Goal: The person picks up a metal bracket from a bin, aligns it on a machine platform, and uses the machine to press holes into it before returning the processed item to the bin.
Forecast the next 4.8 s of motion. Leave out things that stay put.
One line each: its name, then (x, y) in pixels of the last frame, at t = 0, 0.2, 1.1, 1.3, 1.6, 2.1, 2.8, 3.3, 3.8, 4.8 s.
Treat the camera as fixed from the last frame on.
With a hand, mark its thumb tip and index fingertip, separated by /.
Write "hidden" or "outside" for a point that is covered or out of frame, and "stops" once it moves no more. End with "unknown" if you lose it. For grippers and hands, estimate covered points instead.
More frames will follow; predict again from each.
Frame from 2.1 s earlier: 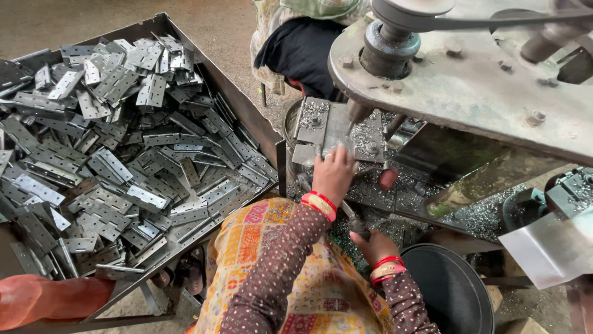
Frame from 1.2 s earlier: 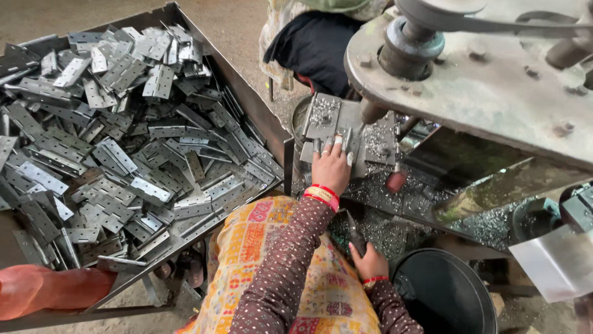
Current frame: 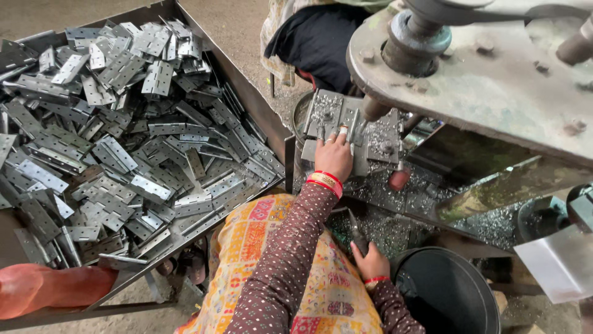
steel hinge with holes: (350, 130) (350, 129) (357, 117) stops
steel hinge with holes: (151, 188) (151, 188) (151, 188) (151, 188) (164, 185) (290, 147) (355, 153) (354, 144) (355, 145) (357, 135)
drill press lever handle: (359, 239) (362, 233) (371, 231) (386, 228) (390, 229) (379, 232) (370, 231) (364, 240) (372, 233) (366, 240)
left hand: (346, 152)/(345, 149) (345, 155)/(344, 152) (268, 177)/(265, 165) (191, 191)/(187, 187) (166, 193)/(167, 195) (278, 155)/(278, 131) (354, 175)/(350, 164) (350, 162)/(349, 159) (351, 163)/(349, 159) (352, 158)/(350, 157)
right hand: (352, 244)/(365, 250) (356, 241)/(369, 247) (360, 235)/(379, 242) (362, 224)/(381, 231) (370, 225)/(389, 231) (371, 239)/(390, 241) (362, 240)/(380, 243) (357, 245)/(372, 251) (365, 242)/(383, 246) (358, 246)/(371, 250)

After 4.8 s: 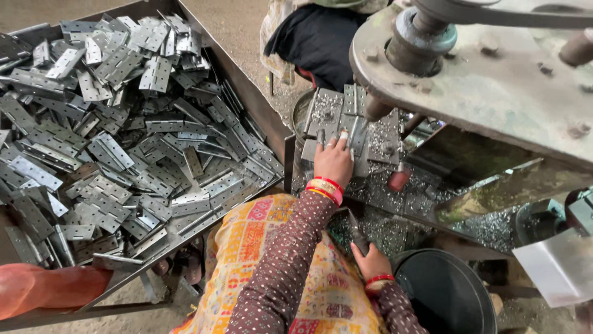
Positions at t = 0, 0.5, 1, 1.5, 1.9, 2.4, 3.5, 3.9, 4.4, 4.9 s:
steel hinge with holes: (352, 133) (351, 126) (353, 120) (355, 167) (359, 152) (351, 153) (350, 141) (350, 136) stops
drill press lever handle: (359, 238) (356, 239) (356, 240) (366, 229) (366, 229) (366, 229) (359, 238) (358, 239) (364, 236) (362, 236)
left hand: (347, 156)/(345, 156) (345, 149)/(343, 151) (347, 142)/(347, 144) (352, 188)/(352, 175) (367, 165)/(367, 157) (356, 170)/(346, 162) (346, 160)/(343, 157) (349, 154)/(346, 152) (347, 156)/(345, 154) (347, 160)/(344, 157)

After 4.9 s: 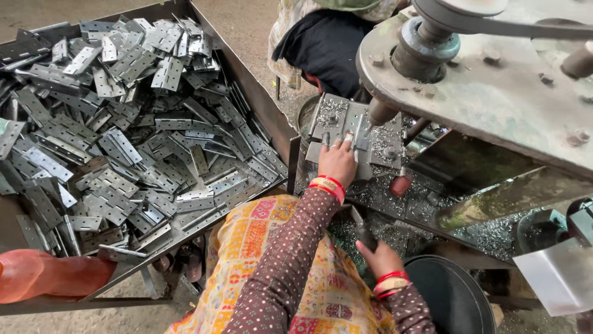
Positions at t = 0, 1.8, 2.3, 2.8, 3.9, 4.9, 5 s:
steel hinge with holes: (357, 133) (360, 119) stops
steel hinge with holes: (104, 207) (104, 207) (95, 212) (100, 204) (356, 151) (357, 143) (356, 143)
drill press lever handle: (365, 236) (380, 230) hidden hidden (370, 235) (363, 243) (359, 248)
left hand: (353, 159)/(350, 157) (295, 189)/(296, 171) (134, 211)/(121, 200) (141, 210)/(128, 203) (353, 172)/(350, 166) (353, 162)/(352, 159) (353, 161)/(351, 158)
right hand: (358, 243)/(370, 247) (373, 247)/(394, 263) unknown

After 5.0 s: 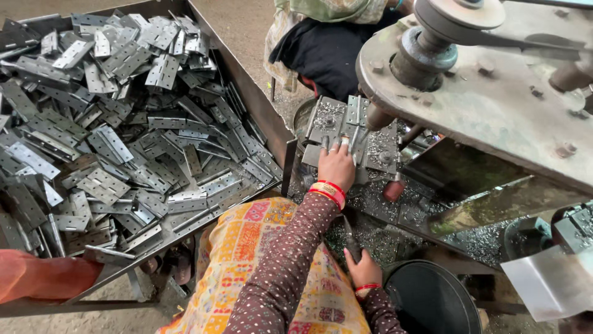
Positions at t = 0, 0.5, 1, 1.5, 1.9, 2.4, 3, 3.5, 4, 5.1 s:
steel hinge with holes: (353, 142) (356, 134) (355, 129) (356, 130) (358, 158) (361, 183) (350, 145) (353, 147) (352, 148) (353, 141)
drill press lever handle: (353, 247) (358, 243) (365, 235) (362, 238) (368, 235) (367, 233) (370, 232) (367, 234) (360, 239) (355, 246)
left hand: (349, 160)/(347, 157) (351, 152)/(349, 152) (350, 154)/(348, 155) (351, 156)/(349, 155) (354, 195)/(351, 176) (364, 197)/(361, 188) (348, 160)/(339, 141) (359, 168)/(351, 160) (355, 168)/(349, 160) (352, 157)/(349, 156)
right hand: (346, 250)/(359, 255) (351, 249)/(368, 253) (355, 244)/(369, 249) (354, 244)/(368, 252) (360, 240)/(374, 245) (358, 239)/(373, 245) (361, 238)/(374, 242) (358, 240)/(374, 247) (352, 245)/(370, 245) (349, 249)/(362, 256)

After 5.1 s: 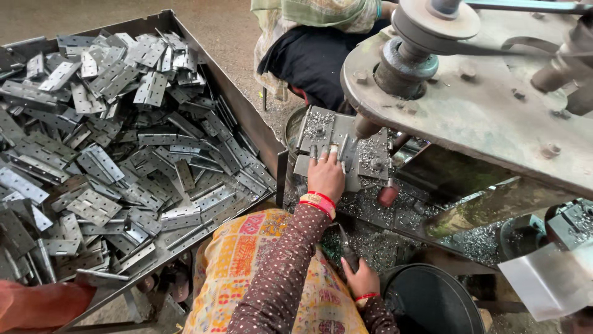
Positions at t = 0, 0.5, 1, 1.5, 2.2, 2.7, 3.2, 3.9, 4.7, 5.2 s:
steel hinge with holes: (341, 151) (345, 147) (344, 143) (345, 139) (349, 132) stops
steel hinge with holes: (94, 207) (94, 207) (94, 207) (94, 207) (94, 207) (85, 210) (105, 203) (330, 173) (344, 164) (342, 167)
drill press lever handle: (349, 255) (354, 253) (359, 246) (361, 243) (371, 246) hidden hidden (364, 244) (362, 249) (365, 244)
left hand: (341, 168)/(338, 166) (343, 168)/(341, 168) (340, 170)/(338, 171) (340, 166)/(339, 167) (300, 192)/(299, 180) (140, 199)/(112, 194) (126, 208)/(118, 202) (332, 190)/(325, 181) (342, 181)/(340, 178) (345, 182)/(341, 180)
right hand: (343, 259)/(357, 265) (346, 259)/(360, 263) (351, 258)/(366, 263) (353, 254)/(369, 258) (358, 254)/(377, 261) unknown

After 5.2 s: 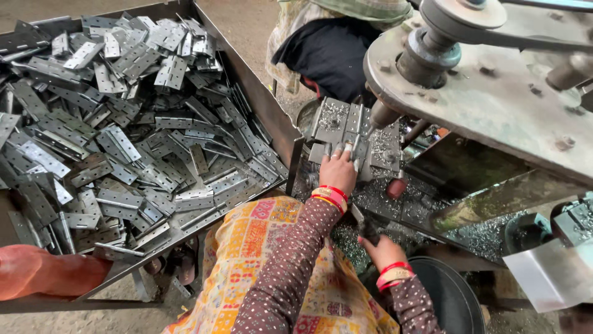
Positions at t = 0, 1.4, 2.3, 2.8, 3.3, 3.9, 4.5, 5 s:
steel hinge with holes: (353, 150) (353, 142) (356, 134) (357, 124) (358, 146) (364, 147) (357, 146) (356, 147)
drill press lever handle: (370, 232) (366, 233) (357, 246) (359, 241) (366, 231) (369, 230) (368, 234) (361, 235)
left hand: (353, 169)/(349, 167) (350, 160)/(348, 159) (351, 154)/(350, 154) (353, 147)/(352, 148) (354, 172)/(352, 168) (366, 163)/(366, 151) (357, 164)/(352, 160) (354, 159)/(349, 153)
right hand: (359, 239)/(375, 245) (357, 242)/(373, 247) (349, 249)/(362, 255) (352, 245)/(367, 249) (359, 240)/(372, 244) (361, 237)/(374, 242) (359, 240)/(375, 246) (354, 242)/(368, 247)

